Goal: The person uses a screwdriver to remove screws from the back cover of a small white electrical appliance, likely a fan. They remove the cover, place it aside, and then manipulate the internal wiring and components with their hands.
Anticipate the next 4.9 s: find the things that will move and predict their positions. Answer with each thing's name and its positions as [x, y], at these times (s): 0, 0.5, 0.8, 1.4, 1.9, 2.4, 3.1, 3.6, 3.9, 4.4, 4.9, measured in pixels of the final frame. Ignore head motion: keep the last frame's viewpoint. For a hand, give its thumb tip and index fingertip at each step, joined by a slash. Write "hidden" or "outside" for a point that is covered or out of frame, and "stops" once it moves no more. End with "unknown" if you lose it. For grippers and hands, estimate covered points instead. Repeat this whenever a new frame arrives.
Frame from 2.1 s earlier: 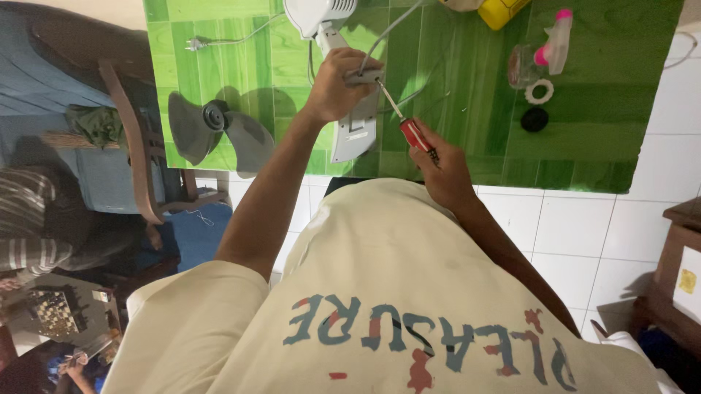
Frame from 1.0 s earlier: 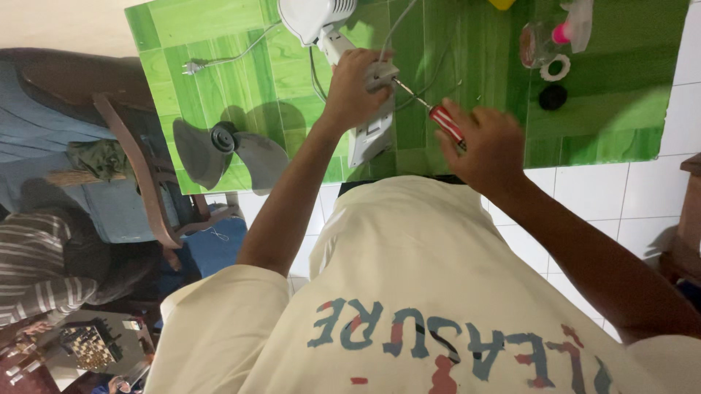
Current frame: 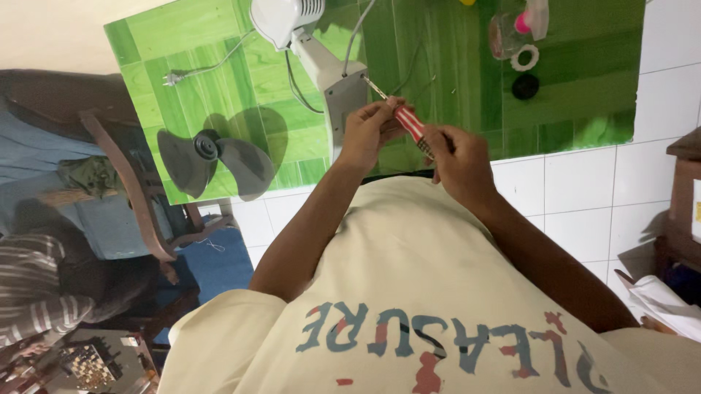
red-handled screwdriver: [406, 118] [406, 115] [402, 104] [408, 93] [412, 92] [414, 92] [416, 83] [408, 95] [414, 88] [410, 88] [416, 95]
left hand: [389, 101]/[403, 102] [391, 98]/[401, 99] [387, 91]/[399, 84] [396, 85]/[407, 84] [397, 86]/[407, 78] [396, 83]/[409, 81] [402, 80]/[413, 76] [404, 77]/[411, 66] [405, 81]/[411, 70] [404, 81]/[411, 63] [369, 73]/[380, 68]
right hand: [423, 139]/[421, 135] [408, 136]/[421, 120] [407, 123]/[418, 99] [422, 118]/[417, 90] [417, 105]/[434, 74] [426, 112]/[419, 83] [423, 102]/[447, 60] [396, 127]/[427, 60] [403, 112]/[433, 54] [414, 114]/[426, 67] [426, 116]/[434, 84]

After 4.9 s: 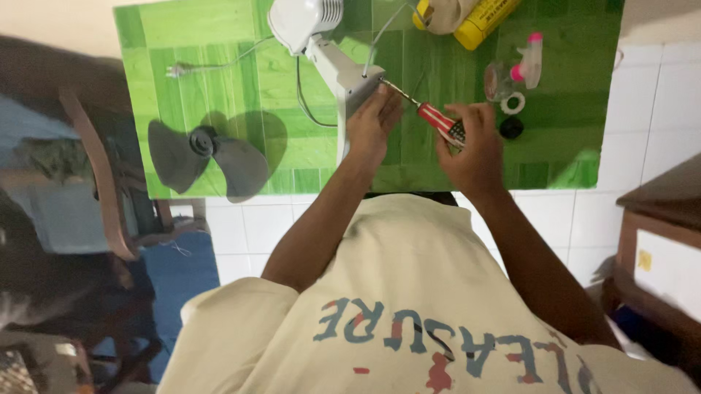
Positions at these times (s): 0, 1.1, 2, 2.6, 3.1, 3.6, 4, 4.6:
red-handled screwdriver: [433, 116] [510, 150] [514, 152] [428, 155] [381, 148] [366, 147] [373, 153] [358, 140]
white fan body: [345, 79] [345, 79] [345, 79] [344, 91] [317, 86] [311, 89] stops
left hand: [381, 92]/[389, 90] [379, 85]/[380, 92] [430, 124]/[423, 124] [368, 123]/[348, 96] [347, 118]/[326, 92] [339, 121]/[319, 97] [334, 123]/[313, 100] [334, 127]/[312, 99]
right hand: [439, 136]/[451, 108] [517, 162]/[523, 152] [518, 166]/[526, 162] [431, 169]/[427, 142] [383, 166]/[384, 135] [374, 168]/[366, 135] [383, 151]/[379, 160] [353, 146]/[364, 126]

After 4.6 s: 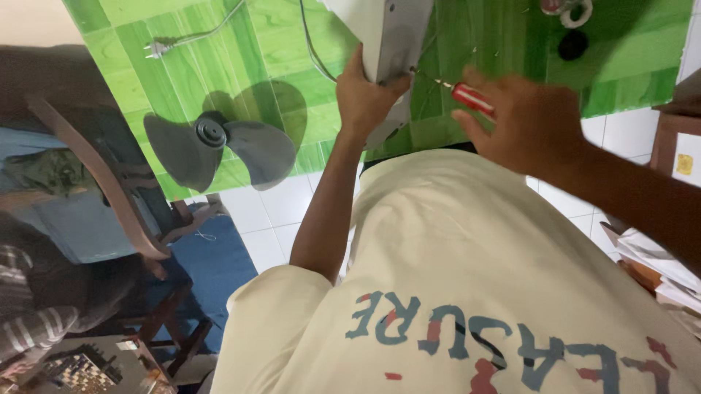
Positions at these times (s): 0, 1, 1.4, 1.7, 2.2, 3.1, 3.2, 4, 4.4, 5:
red-handled screwdriver: [468, 96] [470, 88] [472, 89] [456, 90] [447, 60] [454, 30] [456, 25] [465, 27] [482, 43] [496, 57]
white fan body: [390, 39] [401, 37] [383, 45] [382, 45] [378, 45] [382, 39] [382, 38] [382, 31] [382, 29] [405, 24]
left hand: [411, 78]/[375, 46] [412, 78]/[380, 45] [401, 67]/[374, 44] [402, 65]/[375, 43] [399, 56]/[375, 34] [398, 45]/[378, 32] [397, 45]/[378, 31] [401, 49]/[380, 33] [401, 50]/[380, 32] [432, 65]/[400, 37]
right hand: [463, 106]/[472, 73] [474, 103]/[485, 85] [479, 109]/[486, 74] [470, 109]/[460, 80] [448, 84]/[458, 60] unknown

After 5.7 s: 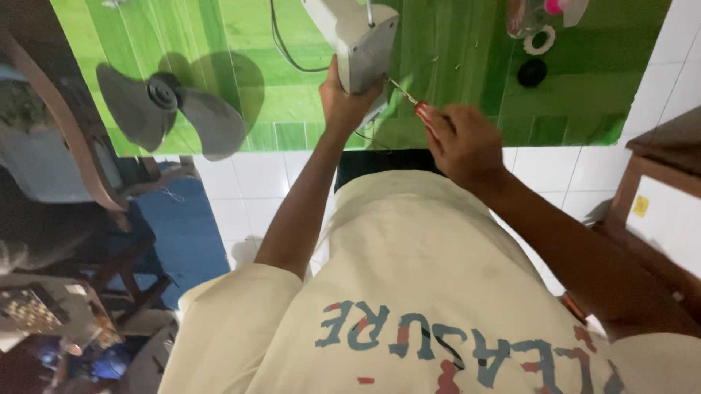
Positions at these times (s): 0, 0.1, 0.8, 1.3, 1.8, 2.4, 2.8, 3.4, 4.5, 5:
red-handled screwdriver: [424, 112] [426, 112] [450, 103] [452, 103] [446, 109] [443, 97] [446, 97] [474, 108] [454, 135] [420, 138]
white fan body: [359, 46] [364, 47] [371, 65] stops
left hand: [383, 80]/[353, 50] [384, 80]/[352, 50] [435, 85]/[448, 89] [442, 88]/[447, 84] [438, 90]/[444, 94] [438, 90]/[446, 87] [439, 90]/[445, 78] [390, 58]/[394, 64] [421, 107]/[426, 108] [397, 110]/[402, 111]
right hand: [431, 125]/[427, 108] [432, 126]/[424, 107] [461, 124]/[464, 102] [465, 125]/[465, 102] [457, 143]/[457, 111] [459, 139]/[457, 105] [455, 129]/[464, 94] [487, 134]/[493, 110] [471, 151]/[466, 141] [431, 155]/[427, 145]

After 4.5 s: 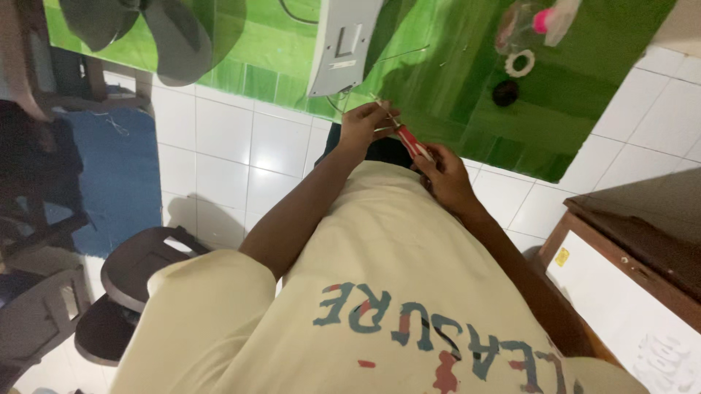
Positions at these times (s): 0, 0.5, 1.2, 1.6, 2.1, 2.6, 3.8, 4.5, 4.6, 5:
red-handled screwdriver: [407, 139] [377, 133] [372, 135] [360, 122] [346, 118] [343, 100] [327, 106] [333, 103] stops
white fan body: [345, 39] [345, 39] [345, 39] [345, 39] [316, 20] [306, 6] [299, 4] [299, 11] stops
left hand: [386, 103]/[390, 107] [362, 99]/[367, 103] [356, 96]/[360, 101] [359, 99]/[348, 107] [319, 57]/[310, 33] [310, 49]/[300, 29] [300, 45]/[291, 27] stops
right hand: [419, 156]/[417, 148] [383, 152]/[382, 142] [385, 142]/[375, 148] [365, 129]/[360, 126] [352, 126]/[344, 124] [342, 114]/[354, 99] [333, 111]/[322, 122] [333, 109]/[336, 109] stops

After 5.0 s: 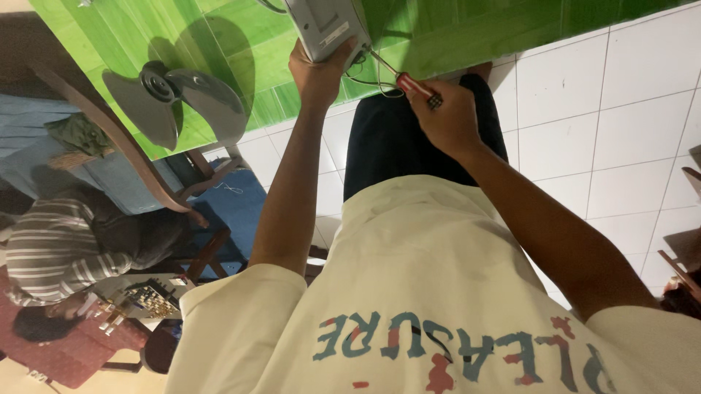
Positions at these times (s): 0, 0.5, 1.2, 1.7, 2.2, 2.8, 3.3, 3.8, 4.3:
red-handled screwdriver: [409, 84] [409, 81] [410, 79] [414, 78] [411, 79] [417, 78] [442, 61] [483, 48] [495, 45]
white fan body: [326, 24] [329, 21] [327, 24] [329, 28] [331, 30] [339, 33] outside stops
left hand: [349, 41]/[334, 30] [351, 42]/[338, 33] [352, 43]/[336, 31] [353, 40]/[333, 29] [354, 41]/[335, 27] [356, 47]/[323, 39] [478, 98]/[480, 96] [520, 72]/[512, 80] [515, 70]/[513, 67]
right hand: [410, 93]/[415, 85] [412, 87]/[411, 94] [407, 87]/[430, 88] [407, 86]/[430, 75] [400, 84]/[429, 84] [406, 80]/[429, 87] [437, 58]/[452, 80] [480, 38]/[482, 55] [489, 33]/[486, 43]

